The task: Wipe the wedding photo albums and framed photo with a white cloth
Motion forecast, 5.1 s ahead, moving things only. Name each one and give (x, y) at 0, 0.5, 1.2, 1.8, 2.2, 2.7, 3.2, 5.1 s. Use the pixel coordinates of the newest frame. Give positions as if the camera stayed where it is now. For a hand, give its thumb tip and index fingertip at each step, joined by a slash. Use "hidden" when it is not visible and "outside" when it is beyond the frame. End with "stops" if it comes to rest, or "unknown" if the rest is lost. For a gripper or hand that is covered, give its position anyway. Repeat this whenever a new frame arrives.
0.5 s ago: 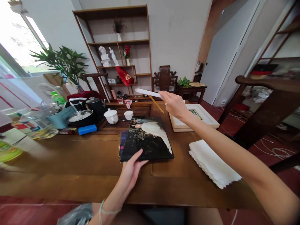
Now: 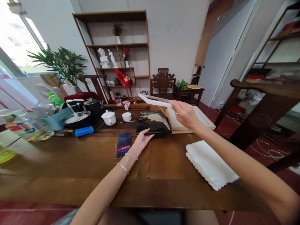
black wedding photo album: (154, 122) (157, 122) (155, 129) (148, 130) (148, 130) (149, 131) (154, 132) (160, 131)
white wedding photo album: (157, 101) (161, 102) (150, 114) (153, 118) (154, 119) (155, 119) (154, 119) (156, 119)
left hand: (150, 130)/(149, 126) (152, 129)/(152, 126) (152, 133)/(151, 133) (152, 132)/(152, 132) (152, 132)/(152, 132) (153, 131)/(152, 131) (151, 132)/(152, 133) (175, 121)/(171, 121)
right hand: (177, 108)/(167, 103) (180, 108)/(169, 103) (155, 119)/(151, 117) (153, 124)/(150, 122) (154, 126)/(150, 123) (156, 128)/(151, 124) (162, 125)/(156, 119) (203, 118)/(206, 117)

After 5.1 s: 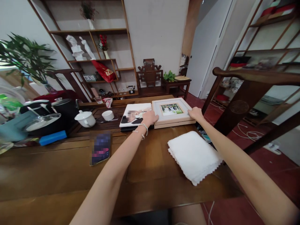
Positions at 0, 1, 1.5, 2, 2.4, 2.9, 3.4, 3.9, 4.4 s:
framed garden wedding photo: (172, 109) (143, 130) (124, 168) (133, 172) (140, 175) stops
left hand: (159, 116)/(155, 116) (118, 150)/(116, 142) (86, 198)/(84, 187) unknown
right hand: (187, 110)/(190, 109) (191, 142)/(182, 129) (198, 179)/(189, 160) (201, 163)/(194, 157) (205, 168)/(195, 163) (206, 174)/(193, 166) (217, 170)/(201, 165) (217, 172)/(204, 167) (202, 158)/(199, 144)

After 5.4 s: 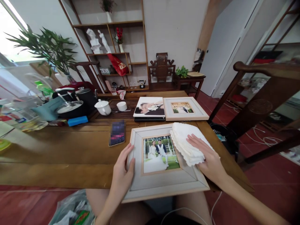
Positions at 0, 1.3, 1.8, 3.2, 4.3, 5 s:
framed garden wedding photo: (160, 154) (167, 146) stops
white cloth: (191, 143) (203, 128) (167, 157) (189, 133) (185, 132) (181, 122)
left hand: (133, 158)/(133, 147) (147, 162)/(150, 145) (150, 158)/(150, 144) (145, 156)/(152, 144) (149, 144)/(152, 136) (149, 146)/(151, 136)
right hand: (198, 156)/(187, 141) (208, 139)/(204, 126) (176, 162)/(164, 162) (189, 147)/(176, 133) (181, 143)/(171, 132) (181, 133)/(171, 121)

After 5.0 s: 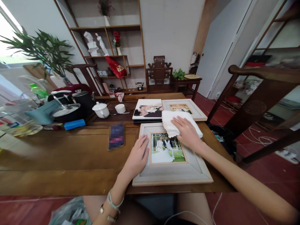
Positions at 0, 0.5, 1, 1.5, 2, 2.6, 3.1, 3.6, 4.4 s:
white cloth: (180, 124) (184, 165) (187, 131) (192, 175) (178, 125) (184, 160) (193, 165) (175, 172) (156, 125)
right hand: (181, 134)/(171, 122) (195, 183)/(169, 165) (186, 143)/(173, 131) (197, 198)/(171, 176) (174, 133)/(166, 122) (189, 179)/(166, 161) (187, 178)/(175, 159) (164, 185)/(157, 169) (156, 131)/(146, 127)

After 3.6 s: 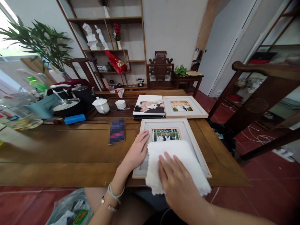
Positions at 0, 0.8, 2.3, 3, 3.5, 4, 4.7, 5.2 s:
white cloth: (174, 166) (156, 121) (180, 126) (167, 154) (161, 173) (198, 158) (185, 146) (185, 124)
left hand: (148, 144)/(153, 134) (149, 143)/(154, 135) (149, 143)/(152, 134) (144, 139)/(150, 134) (143, 136)/(150, 133) (146, 138)/(152, 135) (149, 140)/(152, 134) (151, 142)/(154, 133)
right hand: (163, 179)/(157, 163) (156, 127)/(147, 123) (173, 133)/(169, 128) (159, 171)/(152, 156) (145, 181)/(142, 169) (195, 169)/(182, 159) (185, 165)/(169, 149) (182, 136)/(173, 123)

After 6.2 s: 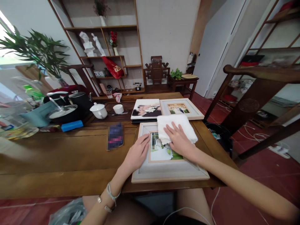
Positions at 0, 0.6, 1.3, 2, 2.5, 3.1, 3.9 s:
white cloth: (176, 129) (177, 131) (178, 163) (185, 157) (183, 126) (175, 130) (173, 172)
right hand: (173, 141)/(164, 128) (183, 142)/(167, 132) (178, 184)/(162, 163) (184, 175)/(170, 158) (179, 136)/(172, 126) (179, 143)/(166, 133) (185, 188)/(164, 177)

